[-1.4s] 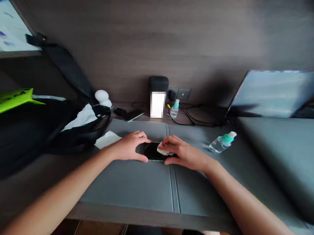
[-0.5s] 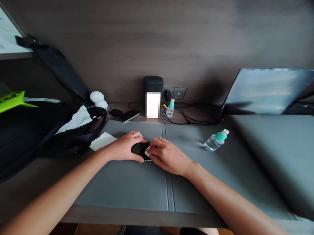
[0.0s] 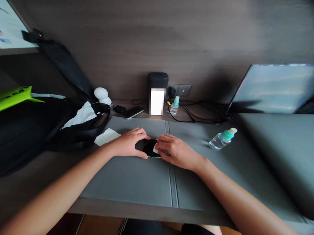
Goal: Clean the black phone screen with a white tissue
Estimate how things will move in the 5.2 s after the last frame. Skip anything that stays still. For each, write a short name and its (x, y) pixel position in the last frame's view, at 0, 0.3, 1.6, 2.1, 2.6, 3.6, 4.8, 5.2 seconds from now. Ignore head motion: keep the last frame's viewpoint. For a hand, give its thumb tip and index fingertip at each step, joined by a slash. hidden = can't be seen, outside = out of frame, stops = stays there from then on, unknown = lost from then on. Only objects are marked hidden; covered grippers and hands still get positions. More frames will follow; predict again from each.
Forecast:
crumpled white tissue: (156, 149) (155, 149) (164, 149) (164, 149) (164, 149) (156, 151) stops
right hand: (159, 151)/(156, 153) (158, 151)/(154, 152) (169, 172)/(158, 163) unknown

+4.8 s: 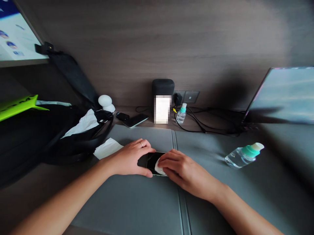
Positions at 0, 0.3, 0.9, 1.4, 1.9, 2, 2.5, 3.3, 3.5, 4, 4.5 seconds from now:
crumpled white tissue: (159, 167) (161, 166) (160, 168) (164, 163) (158, 171) (163, 164) (158, 168) (164, 162) (161, 165) (160, 167) (163, 164)

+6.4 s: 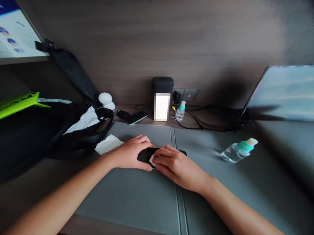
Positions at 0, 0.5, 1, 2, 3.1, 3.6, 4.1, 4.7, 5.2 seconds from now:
crumpled white tissue: (153, 160) (160, 160) (153, 162) (188, 165) (184, 165) (168, 161) (158, 161) (161, 162) (164, 159)
right hand: (158, 165)/(152, 166) (163, 163)/(160, 166) (159, 166)/(150, 165) (184, 161)/(187, 167) (180, 161)/(183, 166) (167, 160)/(163, 164) (160, 174)/(152, 158) (165, 164)/(158, 163) (167, 163)/(162, 163)

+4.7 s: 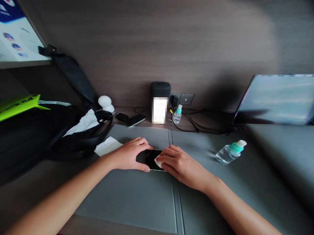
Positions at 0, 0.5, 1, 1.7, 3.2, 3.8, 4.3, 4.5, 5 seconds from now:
crumpled white tissue: (159, 162) (161, 159) (170, 162) (175, 160) (173, 161) (162, 160) (152, 162) (156, 160) (154, 158)
right hand: (163, 164)/(156, 163) (164, 162)/(160, 163) (167, 159)/(164, 160) (172, 155)/(174, 154) (169, 158)/(168, 160) (161, 160)/(159, 160) (155, 166)/(149, 162) (158, 163)/(153, 162) (155, 159)/(152, 159)

